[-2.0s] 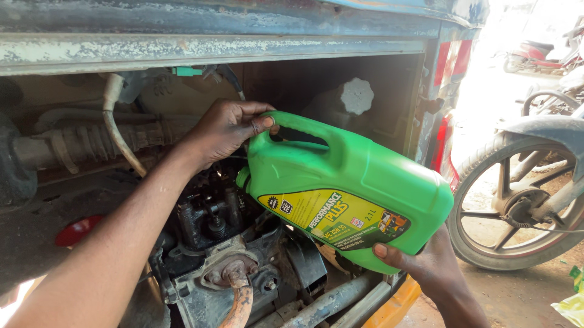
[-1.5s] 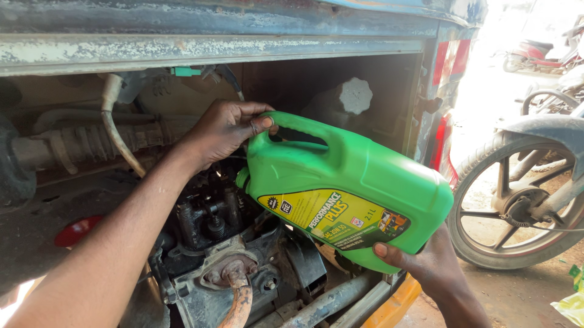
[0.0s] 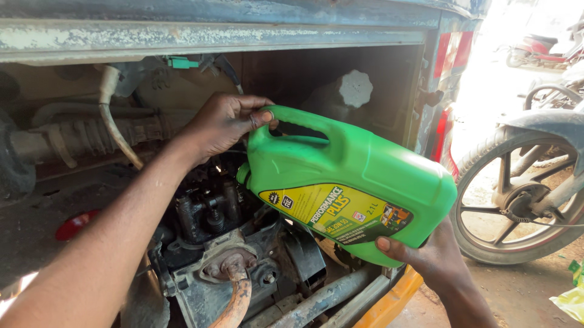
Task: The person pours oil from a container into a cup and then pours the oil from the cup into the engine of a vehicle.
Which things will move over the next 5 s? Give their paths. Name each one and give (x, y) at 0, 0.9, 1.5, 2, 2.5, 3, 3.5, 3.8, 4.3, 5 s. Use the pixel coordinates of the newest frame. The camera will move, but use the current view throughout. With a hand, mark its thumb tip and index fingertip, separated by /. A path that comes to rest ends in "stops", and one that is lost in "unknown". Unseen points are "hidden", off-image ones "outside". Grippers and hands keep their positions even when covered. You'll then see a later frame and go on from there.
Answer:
green plastic engine oil jug: (348, 187) (348, 185) (349, 183) (348, 183) (349, 179) (349, 177) (350, 176) (350, 176) (352, 174) (348, 170)
left hand: (269, 119)/(276, 109) (270, 118)/(277, 112) (269, 116)/(276, 111) (269, 116)/(275, 109) (269, 113)/(276, 110) (269, 113)/(275, 107) (266, 113)/(271, 106) (267, 113)/(266, 99) (266, 111)/(266, 98) (264, 107)/(267, 95)
right hand: (381, 242)/(392, 193) (383, 241)/(393, 188) (387, 237)/(396, 185) (387, 236)/(399, 181) (388, 233)/(398, 182) (389, 230)/(396, 182) (391, 227)/(402, 173) (392, 225)/(407, 172) (393, 223)/(408, 169) (387, 220)/(409, 165)

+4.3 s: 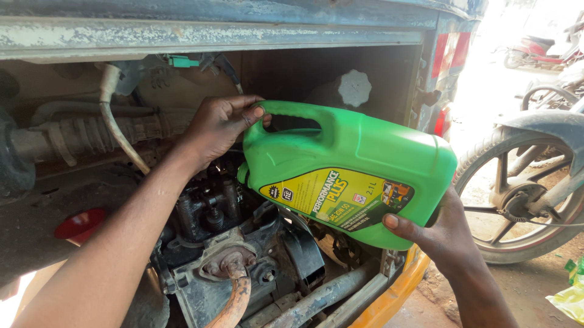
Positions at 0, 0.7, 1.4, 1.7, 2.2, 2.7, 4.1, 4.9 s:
right hand: (388, 222)/(403, 169) (382, 219)/(404, 165) (375, 218)/(397, 159) (375, 219)/(397, 159) (376, 218)/(397, 158) (375, 215)/(392, 160) (382, 218)/(404, 156) (384, 218)/(407, 161)

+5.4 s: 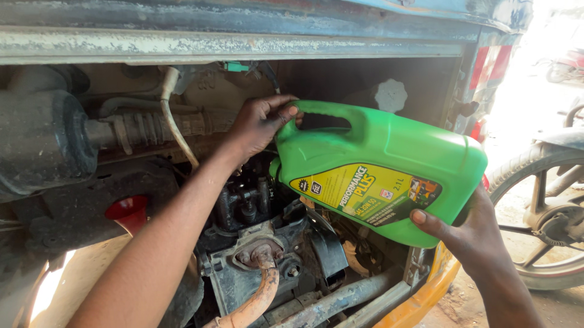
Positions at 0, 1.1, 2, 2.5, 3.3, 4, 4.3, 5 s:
green plastic engine oil jug: (380, 171) (377, 167) (377, 168) (380, 164) (378, 155) (374, 152) (373, 150) (369, 145)
left hand: (297, 112)/(298, 102) (291, 111)/(295, 103) (287, 117)/(291, 107) (290, 114)/(294, 105) (287, 107)/(291, 98) (281, 110)/(287, 102) (279, 109)/(285, 102) (273, 110)/(280, 102)
right hand: (414, 218)/(440, 166) (413, 209)/(436, 147) (417, 208)/(438, 145) (422, 205)/(441, 148) (421, 195)/(443, 133) (417, 190)/(438, 131) (416, 186)/(439, 128) (413, 176)/(437, 122)

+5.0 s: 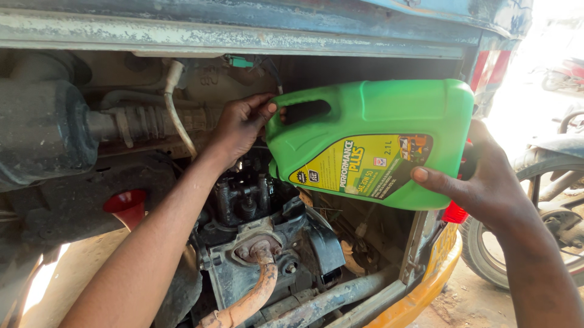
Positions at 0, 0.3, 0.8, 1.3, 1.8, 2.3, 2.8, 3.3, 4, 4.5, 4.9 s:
green plastic engine oil jug: (371, 143) (370, 140) (361, 132) (356, 129) (354, 134) (342, 136) (333, 127) (331, 130) (331, 131) (329, 132) (323, 131)
left hand: (276, 108)/(282, 100) (274, 108)/(281, 102) (266, 109)/(272, 102) (262, 108)/(268, 99) (265, 112)/(268, 101) (257, 107)/(260, 97) (247, 113)/(255, 100) (246, 119)/(254, 106) (253, 133)/(256, 111) (248, 137)/(251, 114) (242, 148)/(248, 130)
right hand: (416, 175)/(439, 121) (417, 171)/(438, 119) (412, 160)/(435, 105) (408, 155)/(432, 101) (400, 161)/(426, 107) (382, 161)/(413, 104) (373, 147)/(402, 92) (370, 146)/(402, 87) (374, 153)/(400, 89) (376, 162)/(401, 87) (375, 170)/(398, 77)

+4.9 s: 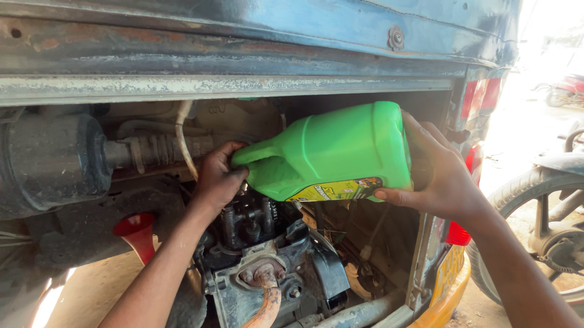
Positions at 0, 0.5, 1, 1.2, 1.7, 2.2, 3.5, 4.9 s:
left hand: (247, 170)/(253, 153) (246, 168)/(251, 155) (254, 167)/(250, 159) (251, 165)/(249, 158) (251, 168)/(256, 159) (251, 168)/(257, 164) (247, 174)/(256, 165) (249, 169)/(262, 162)
right hand: (378, 196)/(399, 106) (379, 193)/(402, 105) (377, 193)/(403, 108) (378, 194)/(404, 110) (377, 194)/(404, 112) (378, 193)/(406, 115) (369, 192)/(392, 116) (381, 193)/(406, 123)

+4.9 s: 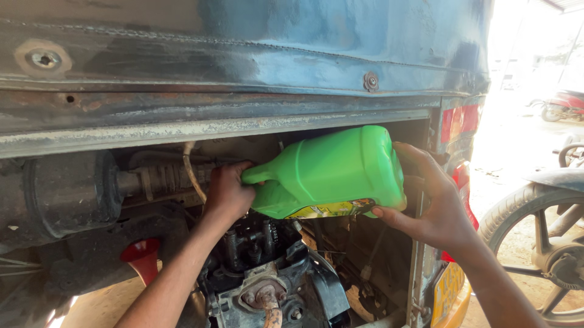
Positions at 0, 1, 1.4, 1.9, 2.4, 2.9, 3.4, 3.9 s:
left hand: (250, 189)/(262, 182) (259, 173)/(264, 170) (266, 162)/(267, 160) (281, 158)/(270, 152) (268, 160)/(271, 146) (263, 158)/(267, 149) (261, 161)/(261, 151) (265, 160)/(273, 160)
right hand: (375, 211)/(396, 145) (366, 206)/(393, 150) (366, 193)/(396, 147) (363, 191)/(401, 151) (353, 169)/(397, 145) (341, 152)/(385, 122) (351, 152)/(373, 126) (349, 140)/(375, 125)

